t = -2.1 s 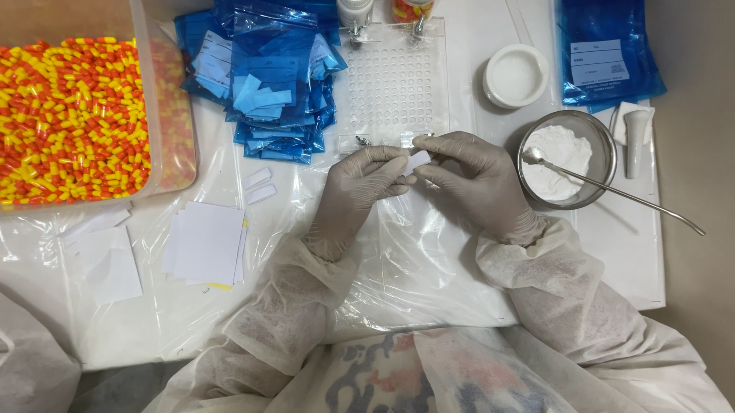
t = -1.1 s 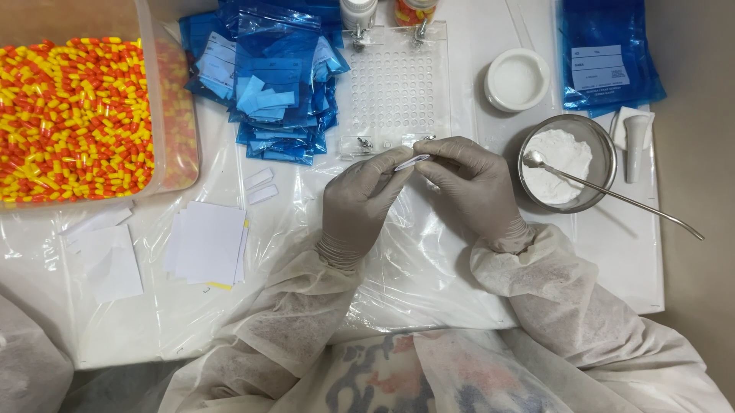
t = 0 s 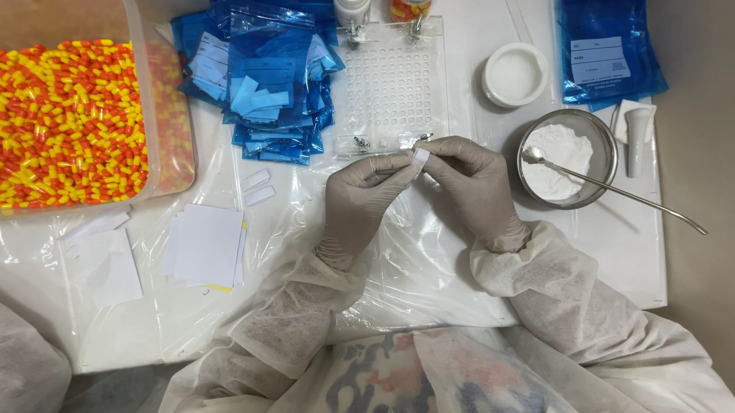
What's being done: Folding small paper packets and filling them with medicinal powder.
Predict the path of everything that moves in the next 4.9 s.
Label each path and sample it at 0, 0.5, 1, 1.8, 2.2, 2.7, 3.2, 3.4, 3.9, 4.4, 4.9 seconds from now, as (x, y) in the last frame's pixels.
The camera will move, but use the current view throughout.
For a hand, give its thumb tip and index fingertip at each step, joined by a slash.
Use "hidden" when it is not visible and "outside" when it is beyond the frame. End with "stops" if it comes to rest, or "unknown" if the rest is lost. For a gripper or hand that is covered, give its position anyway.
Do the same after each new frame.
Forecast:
left hand: (418, 169)/(410, 152) (414, 174)/(412, 151) (405, 165)/(404, 149) (402, 160)/(400, 145) (406, 164)/(401, 150) (410, 162)/(404, 147) (410, 164)/(406, 148) (415, 161)/(411, 148) (416, 167)/(413, 153) (406, 165)/(401, 147) (407, 171)/(398, 152)
right hand: (416, 159)/(418, 148) (406, 161)/(402, 154) (406, 160)/(404, 158) (400, 167)/(400, 160) (399, 169)/(400, 166) (410, 165)/(410, 163) (410, 164)/(411, 161) (409, 160)/(409, 164) (403, 161)/(404, 164) (428, 160)/(419, 172) (413, 185)/(411, 167)

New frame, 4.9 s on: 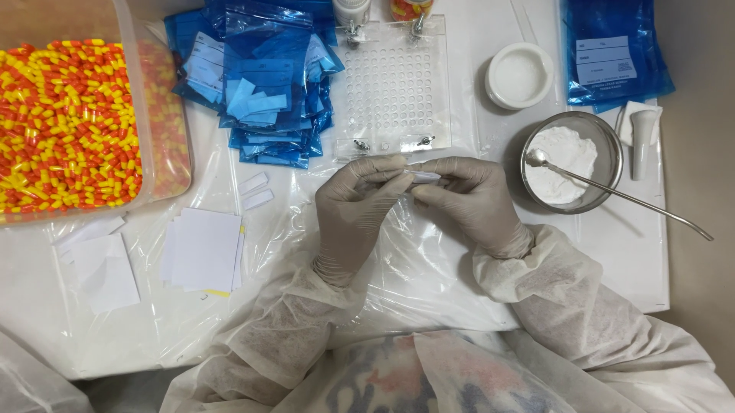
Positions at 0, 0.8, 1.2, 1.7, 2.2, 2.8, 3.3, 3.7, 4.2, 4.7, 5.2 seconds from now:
small folded white paper packet: (420, 177) (426, 176) (412, 170) (409, 171) (294, 187) (276, 189) stops
white paper sheet: (204, 249) (204, 249) (204, 249) (204, 249) (204, 249) (204, 249) (209, 256) (213, 256) (363, 260) (383, 208) (406, 209)
left hand: (409, 179)/(399, 158) (417, 180)/(413, 173) (408, 174)/(403, 166) (407, 174)/(402, 160) (290, 187)/(288, 173) (209, 233)/(199, 225) (197, 245)/(177, 231) (193, 245)/(184, 243) (344, 249)/(330, 226) (355, 201)/(339, 168) (402, 176)/(402, 165)
right hand: (415, 192)/(413, 173) (408, 185)/(413, 183) (409, 180)/(408, 176) (401, 181)/(396, 178) (397, 188)/(387, 183) (398, 192)/(386, 185) (397, 198)/(384, 190) (396, 202)/(382, 192) (383, 257)/(369, 192) (406, 189)/(406, 180) (408, 182)/(408, 174)

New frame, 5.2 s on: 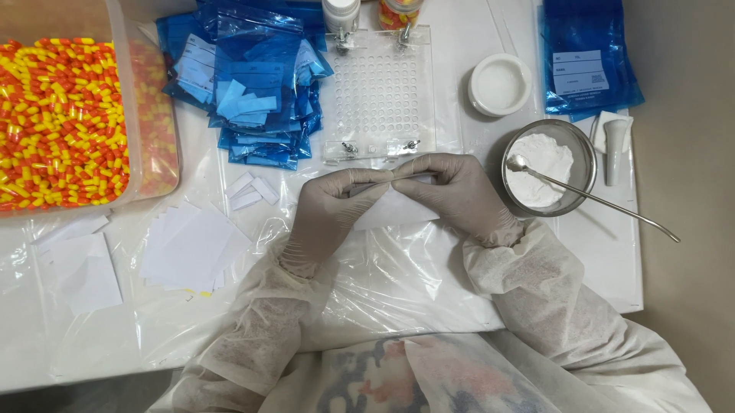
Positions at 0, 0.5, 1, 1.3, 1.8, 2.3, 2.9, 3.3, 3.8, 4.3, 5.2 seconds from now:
white paper sheet: (392, 206) (382, 196) (383, 195) (380, 197) (385, 198) (390, 187) (401, 189) (403, 194) (390, 194) (380, 188) (384, 190)
left hand: (388, 177)/(388, 166) (372, 181)/(381, 169) (374, 178)/(376, 168) (373, 176)/(375, 164) (374, 177)/(380, 166) (373, 170)/(380, 166) (386, 168)/(389, 162) (386, 173)/(388, 166) (384, 174)/(386, 168) (375, 167)/(388, 168) (371, 167)/(378, 155)
right hand: (394, 183)/(395, 175) (399, 177)/(390, 170) (399, 178)/(387, 172) (388, 211)/(378, 168) (392, 184)/(389, 169) (395, 179)/(392, 164) (398, 182)/(395, 168) (395, 184)/(393, 170) (391, 181)/(388, 171) (392, 176)/(391, 170) (420, 168)/(420, 163)

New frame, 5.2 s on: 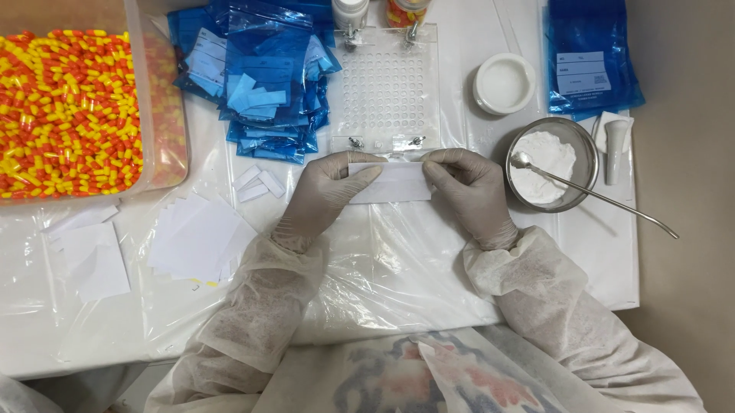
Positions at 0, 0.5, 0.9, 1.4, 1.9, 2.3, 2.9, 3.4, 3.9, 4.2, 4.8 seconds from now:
white paper sheet: (390, 184) (405, 190) (396, 191) (402, 197) (399, 187) (399, 189) (402, 189) (398, 187) (393, 192) (401, 198) (399, 202)
left hand: (376, 162)/(383, 151) (399, 180)/(400, 174) (380, 174)/(383, 168) (394, 180)/(399, 176) (374, 167)/(378, 161) (374, 164)/(378, 160) (377, 173)/(378, 164) (376, 166)/(379, 160) (370, 168)/(373, 164) (386, 184)/(390, 180) (385, 180)/(386, 179)
right hand: (424, 164)/(424, 159) (406, 180)/(409, 171) (410, 181)/(411, 176) (407, 183)/(406, 177) (418, 172)/(418, 164) (418, 169)/(418, 164) (414, 174)/(414, 168) (413, 168)/(415, 166) (414, 168)/(414, 168) (404, 185)/(406, 179) (408, 177)/(408, 174)

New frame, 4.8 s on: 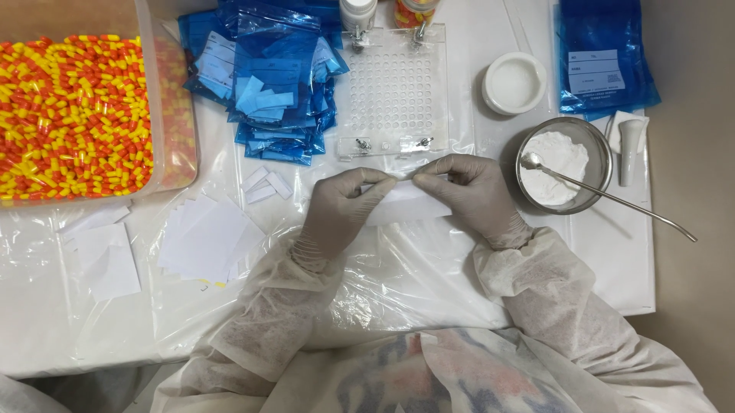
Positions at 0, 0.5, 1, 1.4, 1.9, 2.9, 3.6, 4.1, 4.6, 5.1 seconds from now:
white paper sheet: (407, 203) (404, 195) (407, 202) (400, 199) (397, 192) (388, 182) (401, 196) (402, 185) (405, 190) (408, 193)
left hand: (392, 181)/(393, 180) (388, 178)/(389, 175) (406, 189)/(406, 181) (388, 183)/(391, 179) (372, 176)/(373, 170) (358, 165)/(367, 162) (383, 185)/(387, 169) (372, 172)/(383, 165) (373, 178)/(387, 166) (375, 180)/(392, 173)
right hand: (415, 178)/(415, 175) (411, 177)/(411, 173) (405, 186)/(404, 180) (403, 183)/(402, 168) (410, 177)/(411, 172) (413, 192)/(420, 131) (425, 174)/(419, 164) (448, 223)/(456, 180) (608, 229)/(623, 214) (651, 202)/(626, 199)

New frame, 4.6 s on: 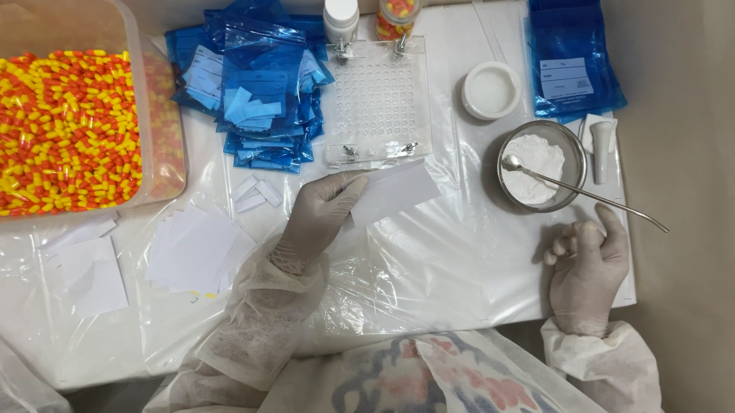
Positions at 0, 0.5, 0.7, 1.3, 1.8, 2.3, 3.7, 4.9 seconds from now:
white paper sheet: (393, 193) (395, 196) (394, 195) (401, 202) (403, 214) stops
long metal spoon: (587, 194) (589, 194) (591, 193) (563, 211) (491, 207) (508, 202) (603, 197) (486, 211)
left hand: (361, 181)/(374, 170) (364, 183)/(380, 177) (363, 182)/(382, 176) (369, 189)/(391, 182) (380, 195)/(397, 187) (382, 194)/(400, 188) (376, 198)/(400, 191) (383, 198)/(397, 191)
right hand: (585, 223)/(599, 209) (623, 196)/(600, 194) (629, 195)/(603, 194) (604, 209)/(582, 212) (523, 196)/(507, 199) (552, 186)/(530, 191) (648, 202)/(622, 202) (519, 200)/(499, 203)

